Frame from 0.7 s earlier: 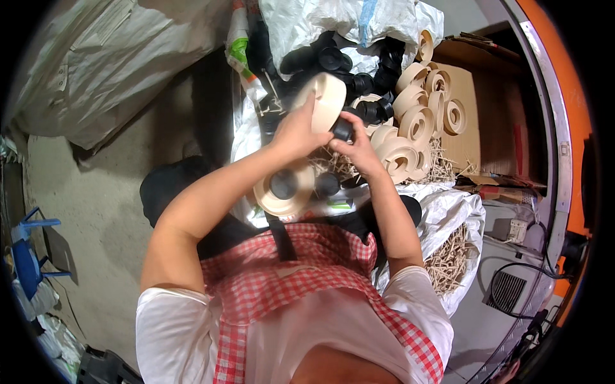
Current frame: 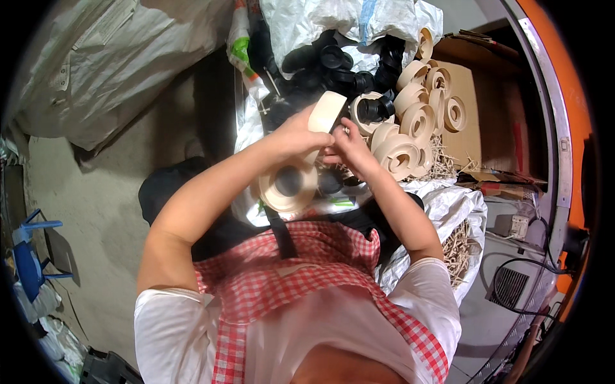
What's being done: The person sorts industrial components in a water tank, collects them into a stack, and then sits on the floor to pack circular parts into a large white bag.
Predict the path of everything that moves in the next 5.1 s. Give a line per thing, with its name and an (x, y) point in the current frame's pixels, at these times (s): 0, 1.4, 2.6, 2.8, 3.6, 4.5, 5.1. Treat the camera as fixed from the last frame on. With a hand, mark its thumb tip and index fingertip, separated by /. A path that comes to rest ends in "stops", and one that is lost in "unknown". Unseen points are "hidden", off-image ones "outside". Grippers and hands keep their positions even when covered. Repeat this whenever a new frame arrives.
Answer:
beige plastic ring: (327, 113) (327, 131) (295, 184) stops
beige plastic ring: (397, 156) (397, 156) (319, 86) (306, 97) (303, 86) (332, 110) (332, 116)
black plastic cap: (338, 124) (336, 143) (298, 182) stops
black plastic cap: hidden hidden hidden hidden (331, 87) (346, 121) (342, 128)
left hand: (333, 140)/(336, 111) (331, 152)/(335, 136) (318, 96)/(310, 79) (318, 106)/(310, 87) (316, 112)/(311, 94) (341, 136)/(341, 112) (334, 141)/(336, 123)
right hand: (335, 128)/(337, 115) (327, 152)/(332, 133) (364, 116)/(364, 119) (356, 117)/(354, 120) (345, 89)/(341, 81) (334, 135)/(351, 109) (324, 145)/(341, 116)

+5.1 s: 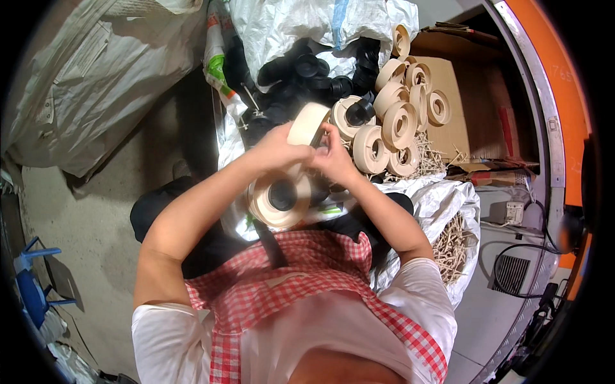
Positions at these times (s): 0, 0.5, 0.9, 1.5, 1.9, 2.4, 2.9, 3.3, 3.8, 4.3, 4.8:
beige plastic ring: (308, 126) (307, 122) (310, 122) (284, 197) (288, 199) (288, 199) (288, 199) (288, 199) (288, 199) (288, 199) hidden
beige plastic ring: (371, 150) (371, 150) (371, 150) (371, 151) (323, 127) (299, 113) (307, 117) (311, 116) (312, 113) (295, 98) (296, 199)
black plastic cap: (319, 137) (318, 134) (320, 133) (286, 198) (291, 198) (291, 198) (291, 198) (291, 198) (291, 198) (291, 198) hidden
black plastic cap: (360, 111) (360, 111) (360, 111) (360, 111) (360, 111) (379, 98) (320, 143) (322, 140) (324, 132) (312, 170) (301, 201)
left hand: (312, 152)/(313, 133) (313, 147)/(311, 127) (314, 147)/(312, 127) (285, 173)/(282, 159) (299, 121)/(309, 120) (306, 122)/(300, 104) (318, 134)/(317, 114) (315, 142)/(313, 116) (319, 138)/(313, 113) (303, 120)/(290, 87) (294, 169)/(286, 165)
right hand: (304, 155)/(319, 125) (304, 160)/(311, 133) (315, 142)/(318, 131) (361, 158)/(379, 147) (365, 116)/(353, 110) (387, 101)/(393, 93) (311, 146)/(317, 115) (317, 148)/(322, 116) (310, 141)/(341, 96) (328, 126)/(347, 105) (356, 125)/(355, 110)

